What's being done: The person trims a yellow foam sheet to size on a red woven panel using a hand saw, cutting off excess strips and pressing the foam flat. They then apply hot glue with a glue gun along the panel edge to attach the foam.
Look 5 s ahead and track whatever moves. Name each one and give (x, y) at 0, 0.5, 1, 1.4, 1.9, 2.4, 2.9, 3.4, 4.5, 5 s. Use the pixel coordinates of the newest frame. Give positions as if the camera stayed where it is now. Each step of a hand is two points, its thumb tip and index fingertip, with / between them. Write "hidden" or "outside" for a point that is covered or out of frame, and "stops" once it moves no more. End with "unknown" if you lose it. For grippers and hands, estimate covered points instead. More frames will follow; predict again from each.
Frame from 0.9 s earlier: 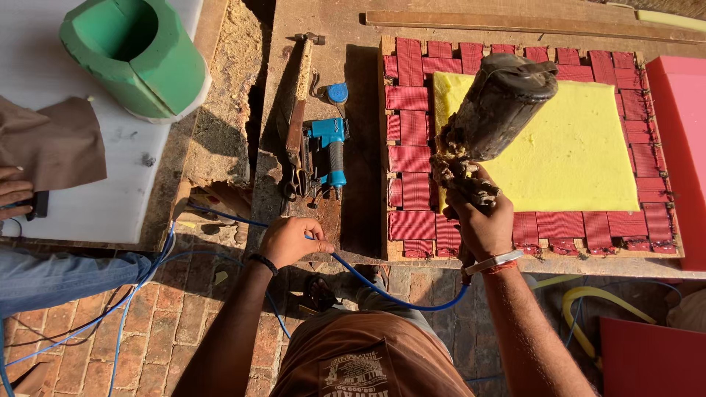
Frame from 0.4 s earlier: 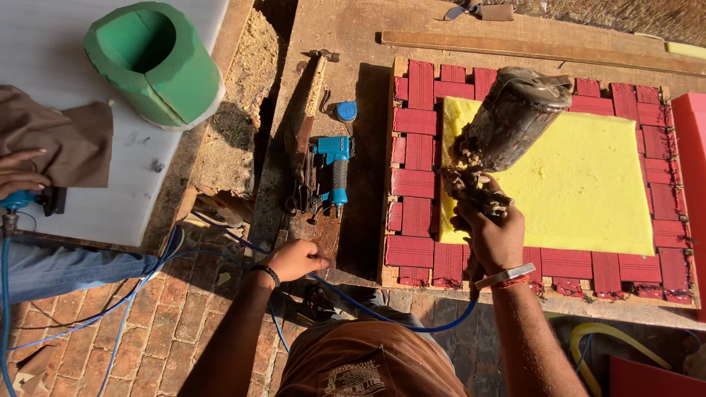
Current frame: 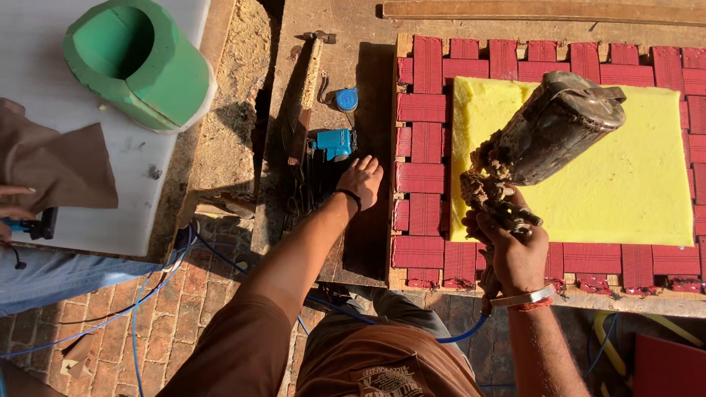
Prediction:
glue-crusted metal spray gun: (523, 161) (501, 154) (523, 49) (497, 70) (513, 50) (531, 0) outside outside outside outside
blue air hose: (336, 310) (334, 303) (341, 270) (356, 206) (355, 212) (354, 206) (372, 213) (395, 216) (473, 219) (503, 229)
left hand: (371, 183)/(380, 169) (343, 194)/(352, 179) (330, 269)/(319, 274) (342, 204)/(335, 207) (336, 210)/(329, 211) (335, 208)/(331, 209) (351, 217)/(346, 216) (374, 219)/(369, 221) (447, 225)/(438, 227) (479, 237)/(460, 239)
right hand: (485, 215)/(495, 187) (470, 210)/(483, 180) (495, 111)/(493, 100) (467, 136)/(479, 109) (482, 111)/(494, 82) (491, 71)/(504, 45) (527, 54)/(531, 49) (573, 56)/(574, 53) (654, 51)/(653, 49) (669, 54)/(666, 51)

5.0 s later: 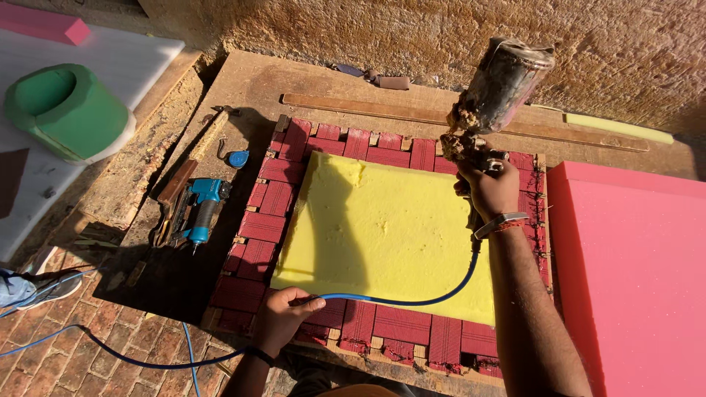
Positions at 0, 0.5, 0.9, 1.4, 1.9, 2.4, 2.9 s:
glue-crusted metal spray gun: (491, 119) (536, 134) (550, 138) (578, 144) (593, 150) (614, 158) (646, 173)
blue air hose: (340, 296) (365, 299) (374, 301) (388, 301) (397, 303) (410, 294) (419, 290)
left hand: (326, 303)/(316, 304) (345, 302)/(339, 300) (355, 303)/(348, 303) (369, 303)/(361, 304) (376, 305)/(370, 306) (390, 296)/(381, 298) (398, 291)/(391, 291)
right hand: (465, 165)/(469, 162) (498, 175)/(504, 173) (515, 178)/(521, 172) (537, 187)/(547, 175) (552, 190)/(565, 174) (570, 198)/(585, 183) (597, 207)/(615, 190)

